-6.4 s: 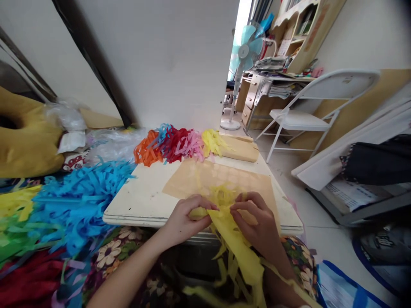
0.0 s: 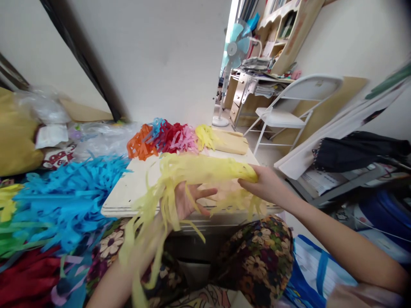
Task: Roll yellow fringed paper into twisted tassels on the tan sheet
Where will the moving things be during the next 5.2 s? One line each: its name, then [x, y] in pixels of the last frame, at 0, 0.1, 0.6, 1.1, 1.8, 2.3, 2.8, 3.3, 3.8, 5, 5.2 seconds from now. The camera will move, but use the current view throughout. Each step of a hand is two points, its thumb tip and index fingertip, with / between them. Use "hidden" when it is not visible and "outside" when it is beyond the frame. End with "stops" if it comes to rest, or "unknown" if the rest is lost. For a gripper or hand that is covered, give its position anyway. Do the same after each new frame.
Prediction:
yellow fringed paper: [215, 170] [216, 170] [228, 176] [216, 184] [217, 189] [213, 186] [213, 186] [215, 185] [219, 182] [214, 184] [214, 183]
left hand: [180, 170]/[203, 171] [180, 172]/[206, 174] [177, 163]/[189, 173] [156, 160]/[153, 155] [213, 211]/[214, 203] [212, 201]/[210, 205] [210, 191]/[209, 194] [213, 177]/[207, 184] [209, 170]/[203, 175] [205, 176]/[202, 183] [207, 175]/[200, 182]
right hand: [241, 180]/[241, 180] [244, 179]/[245, 180] [265, 182]/[261, 181] [258, 187]/[252, 184] [274, 183]/[264, 178] [274, 182]/[267, 174] [215, 196]/[204, 185] [228, 193]/[217, 186] [264, 193]/[260, 195] [229, 186]/[231, 187] [227, 183]/[231, 185]

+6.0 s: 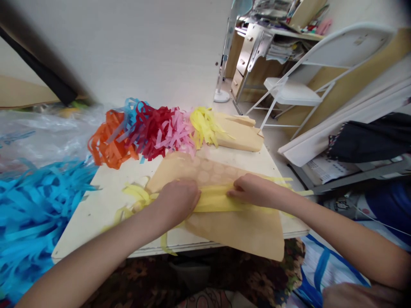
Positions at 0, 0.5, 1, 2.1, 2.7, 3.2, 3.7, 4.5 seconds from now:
left hand: [199, 188]/[191, 197] [208, 193]/[199, 200] [204, 190]/[204, 191] [198, 189]/[190, 197] [198, 188]/[188, 196] [197, 189]/[188, 195] [206, 195]/[204, 197] [208, 212]/[196, 206]
right hand: [229, 192]/[241, 199] [231, 194]/[233, 176] [210, 209]/[200, 189] [230, 194]/[244, 202] [230, 193]/[242, 202] [231, 192]/[240, 201] [223, 193]/[221, 192] [219, 200]/[223, 193]

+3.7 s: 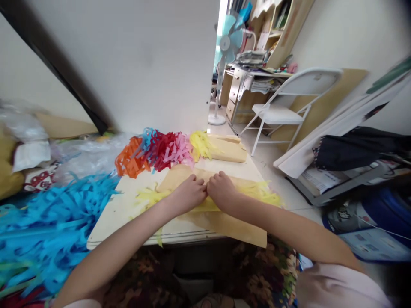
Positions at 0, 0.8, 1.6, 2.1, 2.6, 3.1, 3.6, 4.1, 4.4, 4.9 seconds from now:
yellow fringed paper: [207, 202] [206, 199] [201, 202] [210, 205] [210, 212] [210, 217] [218, 215] [219, 215] [218, 214] [215, 215]
left hand: [202, 195]/[201, 197] [203, 206]/[194, 203] [203, 210]/[193, 204] [230, 217]/[223, 199] [207, 231]/[204, 221] [203, 227]/[202, 230] [203, 211]/[195, 215] [202, 209]/[194, 215] [203, 207]/[196, 210] [208, 219]/[209, 218]
right hand: [215, 192]/[214, 193] [212, 199]/[216, 194] [194, 227]/[201, 196] [213, 234]/[218, 196] [214, 238]/[220, 203] [216, 228]/[218, 231] [234, 212]/[237, 217] [233, 209]/[242, 214] [234, 209]/[240, 215] [225, 219]/[219, 208]

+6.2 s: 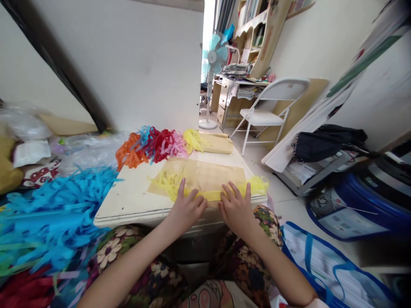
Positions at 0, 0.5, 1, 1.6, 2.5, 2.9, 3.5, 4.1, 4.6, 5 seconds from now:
left hand: [206, 204]/[205, 203] [200, 201]/[200, 203] [196, 194]/[192, 200] [196, 191]/[189, 197] [203, 199]/[203, 199] [196, 209]/[201, 197] [196, 207]/[199, 197] [200, 201]/[199, 203] [199, 196]/[195, 200] [196, 196]/[194, 201]
right hand: [219, 201]/[219, 194] [206, 201]/[208, 203] [224, 194]/[226, 198] [225, 193]/[230, 196] [213, 201]/[208, 194] [209, 204]/[204, 193] [215, 209]/[217, 194] [214, 197]/[212, 197] [212, 196]/[214, 200] [216, 195]/[219, 199]

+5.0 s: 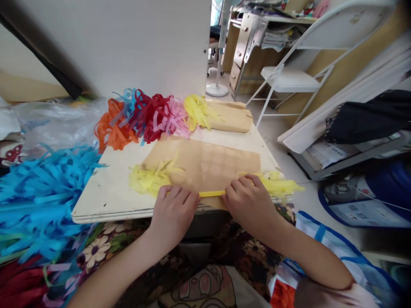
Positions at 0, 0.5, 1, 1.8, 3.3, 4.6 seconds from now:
left hand: [198, 195]/[195, 201] [192, 190]/[187, 197] [192, 187]/[185, 195] [205, 195]/[201, 195] [211, 201]/[204, 185] [212, 203]/[203, 185]
right hand: [224, 192]/[228, 197] [224, 188]/[230, 192] [225, 186]/[235, 187] [223, 193]/[221, 196] [220, 195]/[223, 184] [219, 197]/[223, 184]

